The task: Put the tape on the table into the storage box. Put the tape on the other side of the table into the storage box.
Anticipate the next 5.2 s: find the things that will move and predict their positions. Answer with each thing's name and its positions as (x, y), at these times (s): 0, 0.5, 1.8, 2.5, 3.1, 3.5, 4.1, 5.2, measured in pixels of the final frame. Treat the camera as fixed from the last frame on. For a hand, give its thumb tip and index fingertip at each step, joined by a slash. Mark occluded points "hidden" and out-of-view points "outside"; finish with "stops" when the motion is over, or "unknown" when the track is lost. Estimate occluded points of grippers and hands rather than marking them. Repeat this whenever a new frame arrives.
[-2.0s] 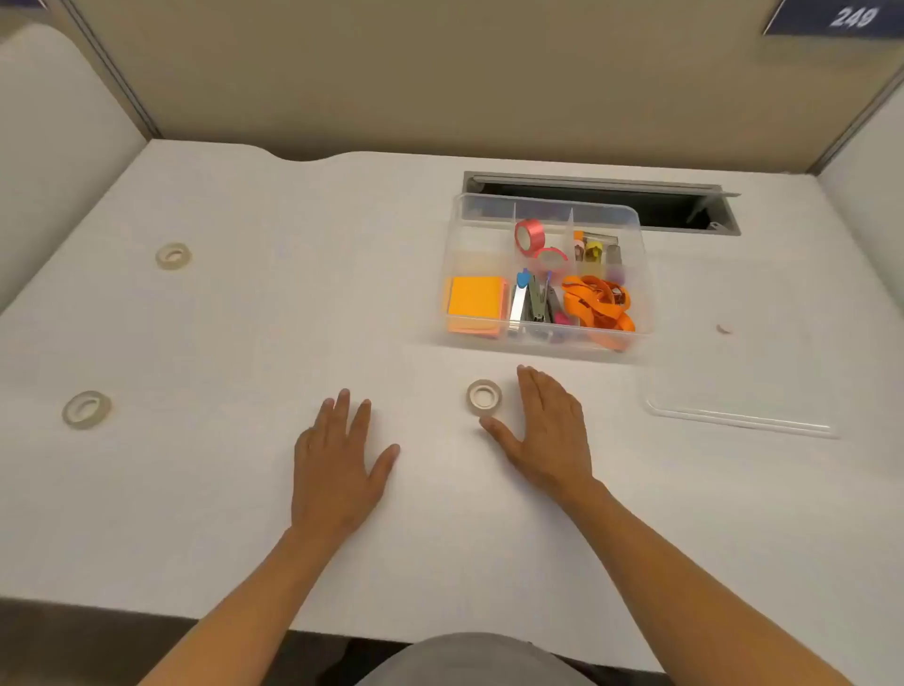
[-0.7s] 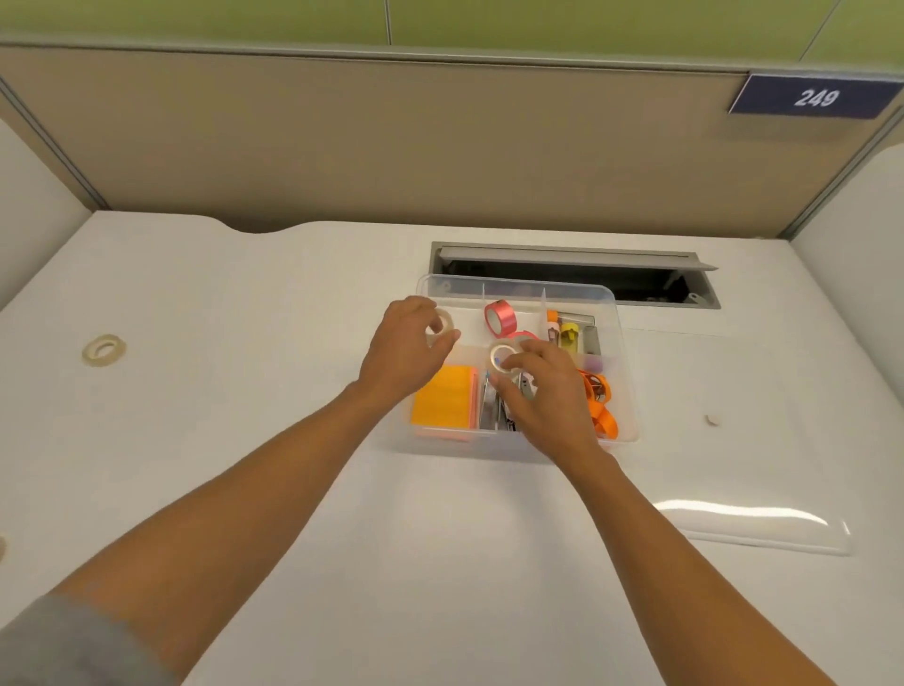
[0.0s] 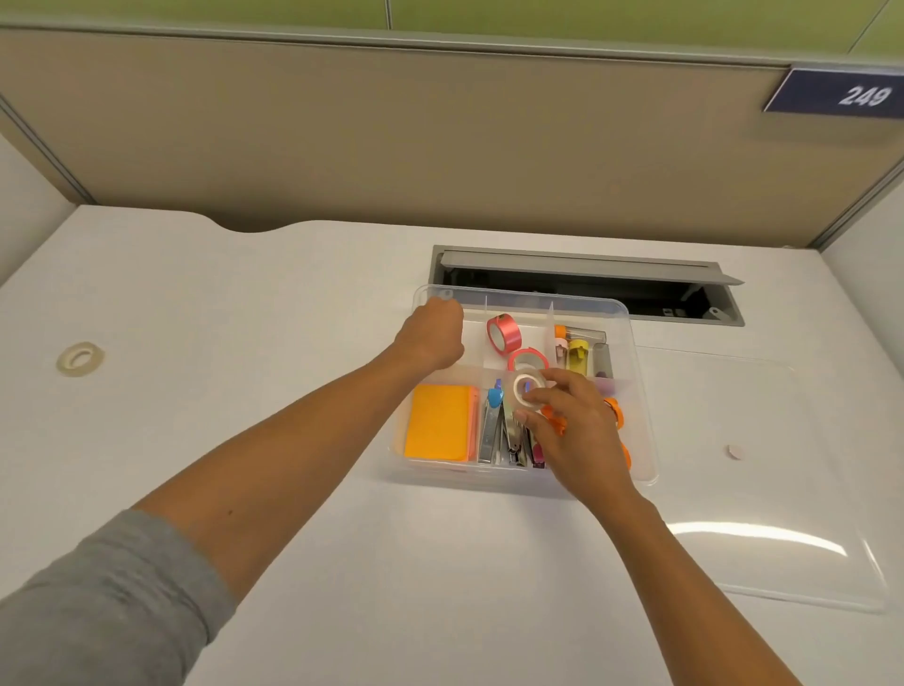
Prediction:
small clear tape roll: (528, 389) (467, 326) (444, 348) stops
small clear tape roll: (79, 359) (79, 359) (79, 359) (79, 359) (79, 359) (79, 359) (74, 377) (411, 306)
small clear tape roll: outside outside outside outside outside outside (6, 492) (276, 403)
left hand: (460, 342)/(454, 324) (372, 373)/(371, 363) (371, 410)/(363, 388) (276, 450)/(277, 430) outside outside (3, 498)/outside (269, 427)/(264, 418)
right hand: (524, 412)/(526, 393) (464, 345)/(469, 332) (455, 356)/(427, 335) (351, 380)/(341, 346) (152, 451)/(154, 420) (48, 404)/(63, 365) (75, 389)/(71, 361) (422, 335)/(415, 316)

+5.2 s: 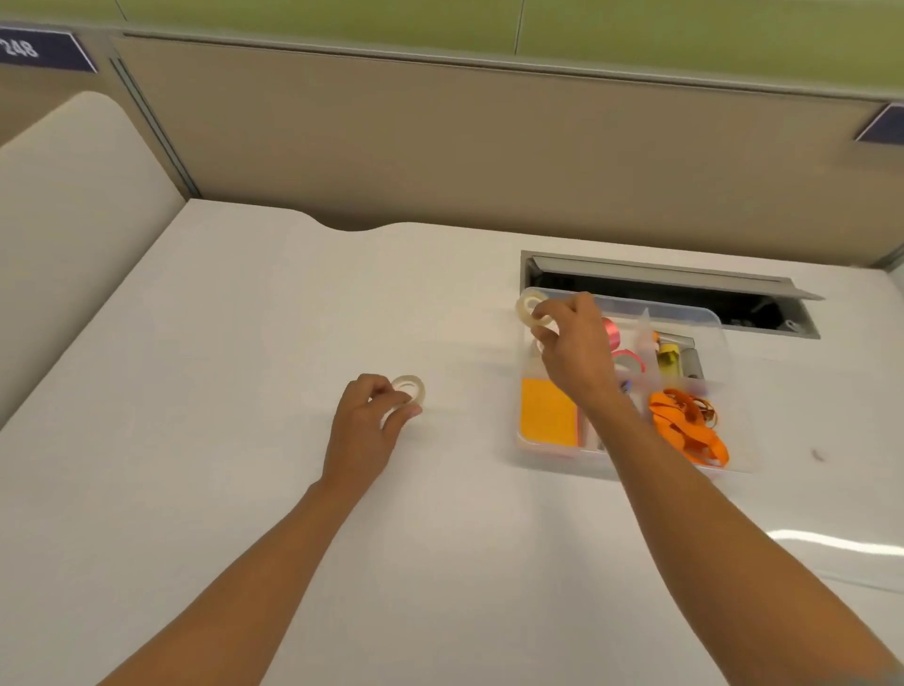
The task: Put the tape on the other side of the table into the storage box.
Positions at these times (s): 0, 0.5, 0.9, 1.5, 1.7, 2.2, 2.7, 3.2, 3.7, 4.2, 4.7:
small clear tape roll: (534, 307) (552, 311) (550, 312) (551, 311) (546, 310) (560, 321) (550, 322) hidden hidden hidden hidden
small clear tape roll: (407, 389) (505, 324) (510, 334) (527, 356) (523, 353) (539, 356) (530, 332) (555, 320) stops
left hand: (411, 409)/(407, 401) (510, 340)/(504, 333) (519, 351)/(512, 344) (536, 374)/(527, 368) (531, 374)/(523, 365) (547, 380)/(541, 369) (537, 351)/(528, 344) (561, 324)/(549, 309) (561, 325)/(550, 305) (507, 319)/(508, 315) (478, 381)/(477, 377)
right hand: (545, 333)/(539, 316) (572, 319)/(564, 313) (570, 328)/(566, 318) (567, 326)/(561, 315) (562, 328)/(558, 313) (572, 343)/(573, 326) (578, 315)/(576, 301) (575, 346)/(576, 336) (576, 344)/(573, 336) (569, 344)/(562, 334) (562, 352)/(551, 345)

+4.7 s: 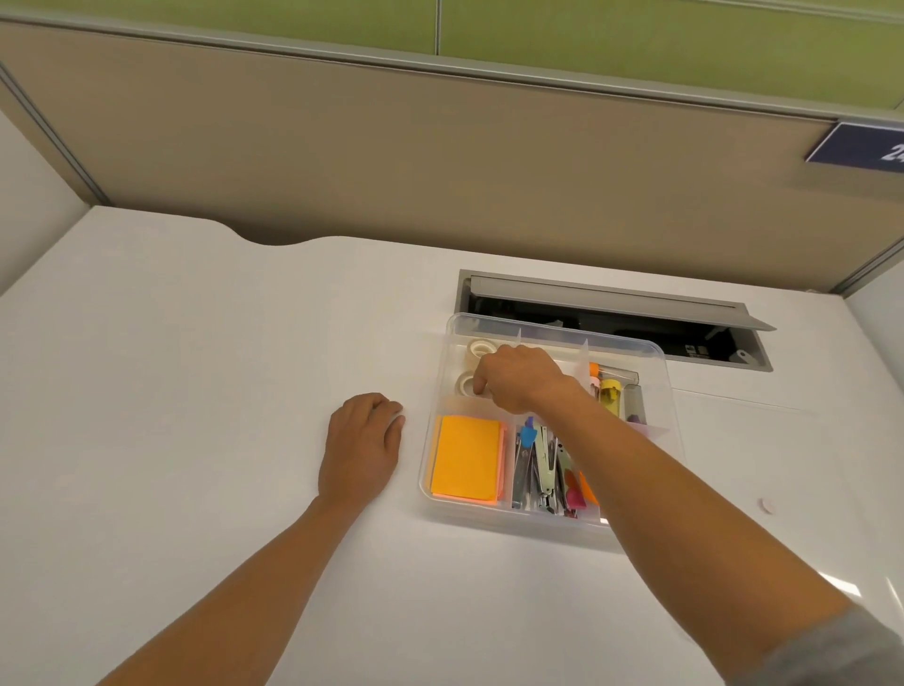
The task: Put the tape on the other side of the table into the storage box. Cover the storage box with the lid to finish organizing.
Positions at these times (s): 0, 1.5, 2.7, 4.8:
clear plastic lid: (767, 506) (767, 506) (767, 506) (820, 566)
left hand: (391, 422)/(392, 416) (392, 421)/(392, 416) (392, 421)/(392, 416) (442, 496)/(437, 463)
right hand: (487, 389)/(477, 380) (484, 369)/(486, 361) (479, 377)/(484, 362) (860, 681)/(871, 685)

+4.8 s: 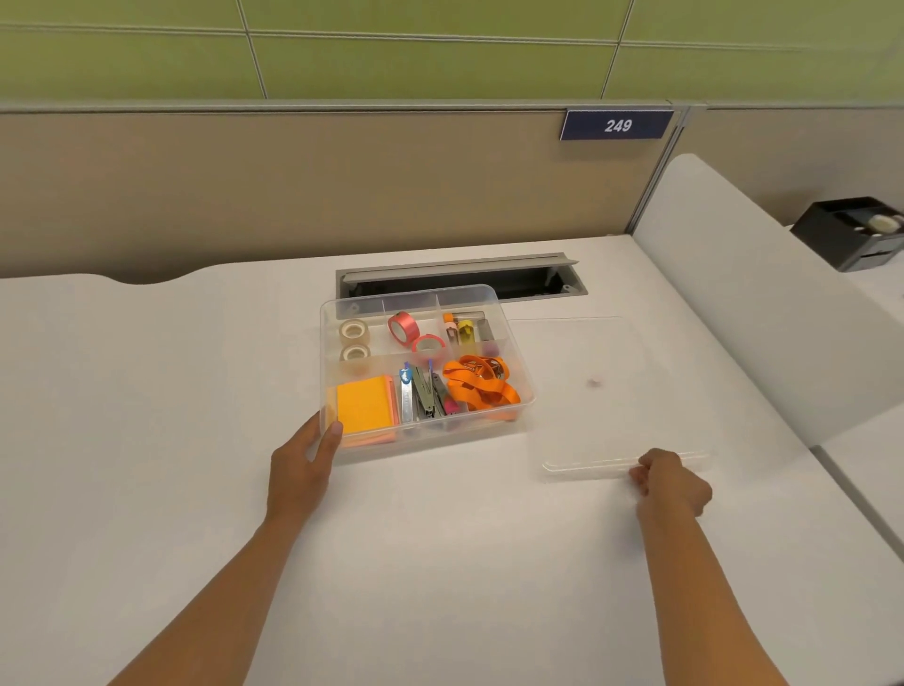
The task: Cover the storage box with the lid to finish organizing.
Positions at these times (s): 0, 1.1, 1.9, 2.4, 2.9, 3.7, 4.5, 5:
clear plastic lid: (596, 386) (420, 342) (421, 359) stops
left hand: (335, 423)/(332, 409) (262, 331)/(307, 347) (329, 381)/(317, 371) (334, 374)/(314, 354) (339, 365)/(312, 348) (368, 319)/(335, 295) (313, 378)/(326, 386) (313, 375)/(327, 380)
right hand: (645, 458)/(656, 461) (521, 345)/(511, 340) (507, 366)/(514, 338) (509, 366)/(510, 348) (513, 351)/(509, 329) (458, 305)/(474, 284) (528, 340)/(518, 362) (529, 343)/(518, 367)

